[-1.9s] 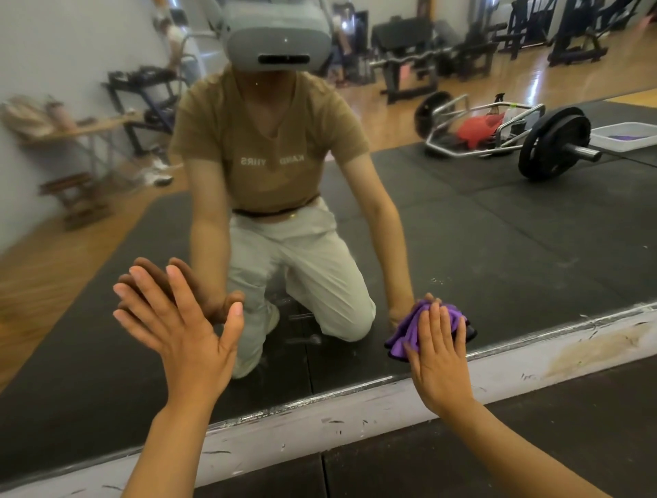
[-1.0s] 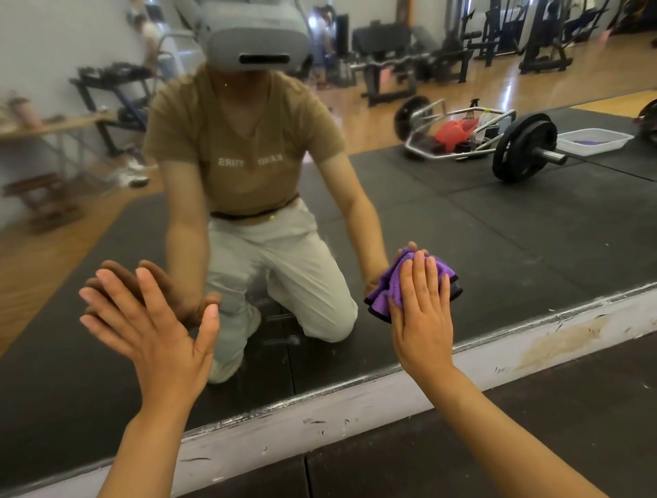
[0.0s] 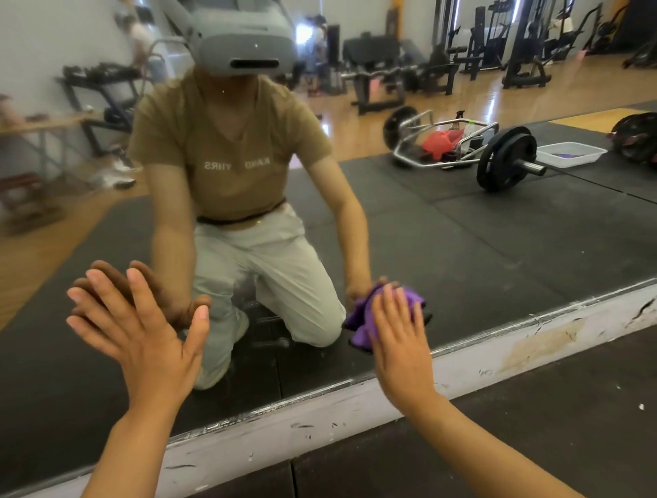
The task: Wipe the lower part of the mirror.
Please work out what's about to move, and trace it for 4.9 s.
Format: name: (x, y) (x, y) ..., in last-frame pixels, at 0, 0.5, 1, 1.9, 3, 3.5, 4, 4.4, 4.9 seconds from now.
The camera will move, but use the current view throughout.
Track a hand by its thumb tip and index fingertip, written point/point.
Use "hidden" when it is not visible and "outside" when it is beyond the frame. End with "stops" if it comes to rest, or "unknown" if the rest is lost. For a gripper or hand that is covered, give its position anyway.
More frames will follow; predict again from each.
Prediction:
purple cleaning cloth: (389, 319) (382, 324) (386, 345) (362, 352) (333, 372) (315, 225) (295, 349) (301, 349) (281, 307)
left hand: (204, 297)/(132, 261) (203, 295)/(128, 260) (202, 295)/(128, 261) (202, 296)/(125, 262) (201, 295)/(120, 264) (200, 297)/(119, 264) (200, 299)/(119, 264) (199, 300)/(122, 265) (187, 300)/(121, 267)
right hand: (376, 327)/(383, 288) (372, 333)/(371, 296) (374, 342)/(401, 312) (351, 360)/(328, 346) (329, 386)/(296, 372) (294, 238)/(284, 188) (287, 364)/(256, 345) (299, 360)/(262, 346) (265, 322)/(254, 289)

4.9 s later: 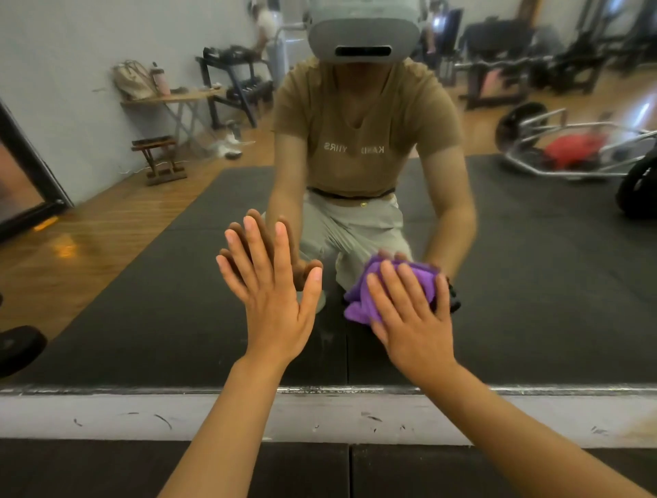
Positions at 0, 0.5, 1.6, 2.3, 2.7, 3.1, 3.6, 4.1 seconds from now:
purple cleaning cloth: (398, 294) (400, 372) (372, 342) (382, 311) (374, 359) (373, 329) (348, 371) (341, 259)
left hand: (314, 264)/(271, 220) (313, 267)/(272, 220) (293, 282)/(273, 232) (291, 274)/(271, 226) (290, 275)/(270, 227) (273, 283)/(254, 237) (239, 289)/(225, 247) (235, 292)/(219, 251)
right hand: (373, 305)/(378, 268) (409, 385)/(366, 349) (353, 359)/(346, 321) (367, 321)/(344, 290) (363, 372)/(340, 348) (379, 336)/(336, 317) (342, 385)/(307, 365) (326, 273)/(304, 230)

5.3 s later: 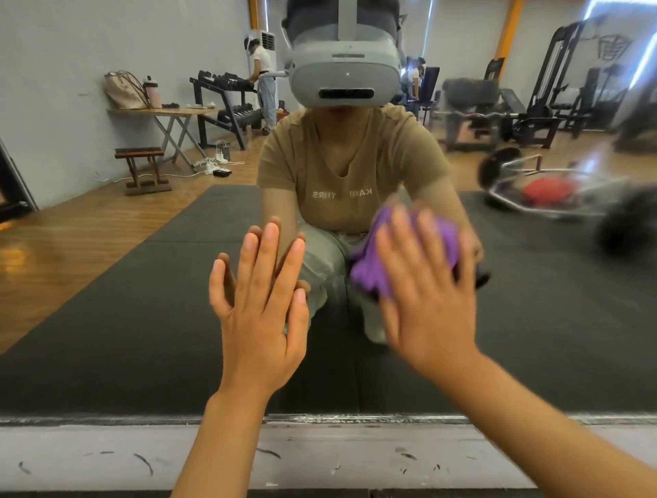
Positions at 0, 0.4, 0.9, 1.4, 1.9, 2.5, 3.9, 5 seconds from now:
purple cleaning cloth: (411, 257) (391, 375) (346, 329) (356, 303) (337, 375) (376, 143) (326, 386) (302, 325)
left hand: (296, 285)/(286, 232) (291, 289)/(280, 235) (240, 301)/(221, 243) (234, 307)/(215, 247) (235, 305)/(216, 246) (238, 302)/(214, 245) (232, 301)/(216, 248) (170, 322)/(166, 263)
right hand: (384, 281)/(387, 222) (394, 382)/(347, 356) (333, 350)/(307, 307) (349, 319)/(312, 275) (337, 393)/(292, 363) (358, 158)/(365, 76) (344, 391)/(286, 372) (309, 335)/(257, 301)

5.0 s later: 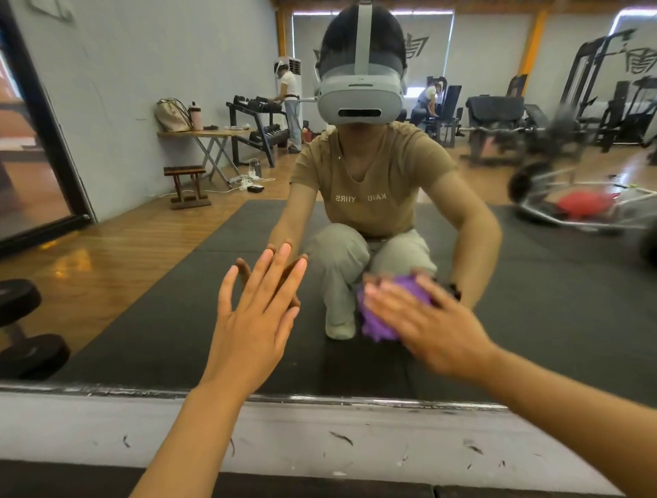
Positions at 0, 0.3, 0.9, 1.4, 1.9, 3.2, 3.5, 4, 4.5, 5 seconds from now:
purple cleaning cloth: (402, 309) (423, 206) (372, 319) (354, 205) (329, 381) (424, 220) (382, 349) (419, 256) (418, 341) (430, 308)
left hand: (292, 304)/(297, 253) (296, 303)/(297, 253) (280, 303)/(275, 246) (274, 292)/(264, 242) (251, 299)/(256, 253) (271, 298)/(253, 253) (294, 299)/(251, 257) (315, 297)/(253, 257) (327, 292)/(266, 251) (341, 282)/(307, 229)
right hand: (402, 321)/(370, 286) (396, 228)/(394, 171) (370, 335)/(339, 300) (335, 231)/(323, 171) (342, 388)/(297, 370) (407, 235)/(414, 179) (380, 366)/(352, 331) (414, 268)/(400, 220) (404, 358)/(385, 323) (442, 320)/(400, 285)

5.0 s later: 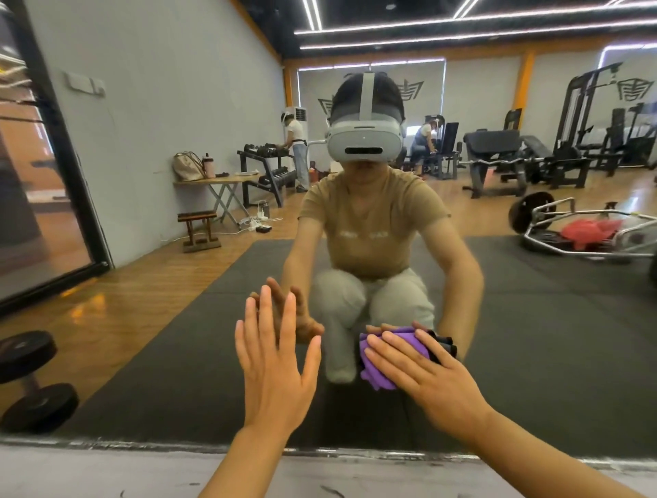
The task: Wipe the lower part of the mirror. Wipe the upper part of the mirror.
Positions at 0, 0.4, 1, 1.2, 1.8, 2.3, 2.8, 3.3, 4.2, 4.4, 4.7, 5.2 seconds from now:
purple cleaning cloth: (401, 359) (424, 247) outside outside outside hidden hidden hidden hidden hidden hidden hidden
left hand: (315, 338)/(283, 291) (327, 271)/(307, 218) outside outside outside unknown
right hand: (417, 369)/(369, 339) (429, 268)/(393, 216) (561, 37)/outside outside outside unknown

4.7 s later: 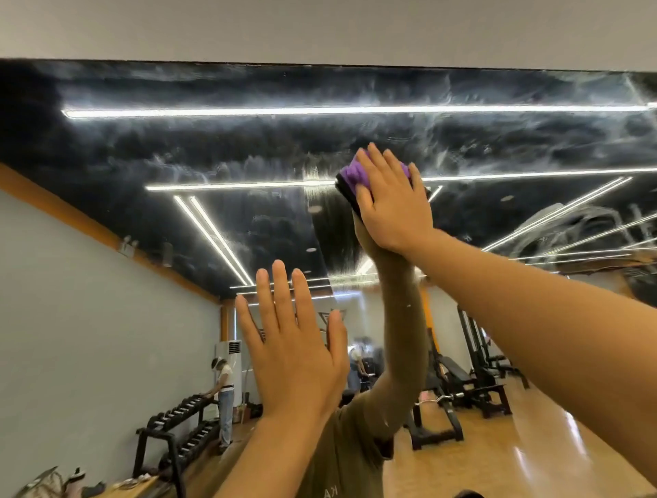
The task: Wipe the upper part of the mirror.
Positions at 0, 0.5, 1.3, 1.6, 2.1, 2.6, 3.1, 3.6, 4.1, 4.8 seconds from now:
purple cleaning cloth: (374, 183) (430, 294) (426, 288) (412, 196) (463, 285) (455, 183) (510, 273) (498, 185) (549, 289) (506, 185)
left hand: (330, 310)/(290, 269) (348, 310)/(329, 264) (365, 303)/(345, 259) (365, 304)/(344, 261) (369, 302)/(343, 261) (416, 289)/(346, 254) (422, 282)/(350, 261) (427, 281)/(351, 256) (424, 282)/(351, 256) (422, 293)/(354, 257)
right hand: (361, 183)/(362, 150) (409, 310)/(407, 262) (407, 311)/(392, 271) (400, 208)/(388, 176) (444, 304)/(431, 262) (446, 186)/(437, 157) (491, 295)/(472, 256) (489, 196)/(470, 165) (535, 310)/(514, 270) (500, 191)/(484, 159)

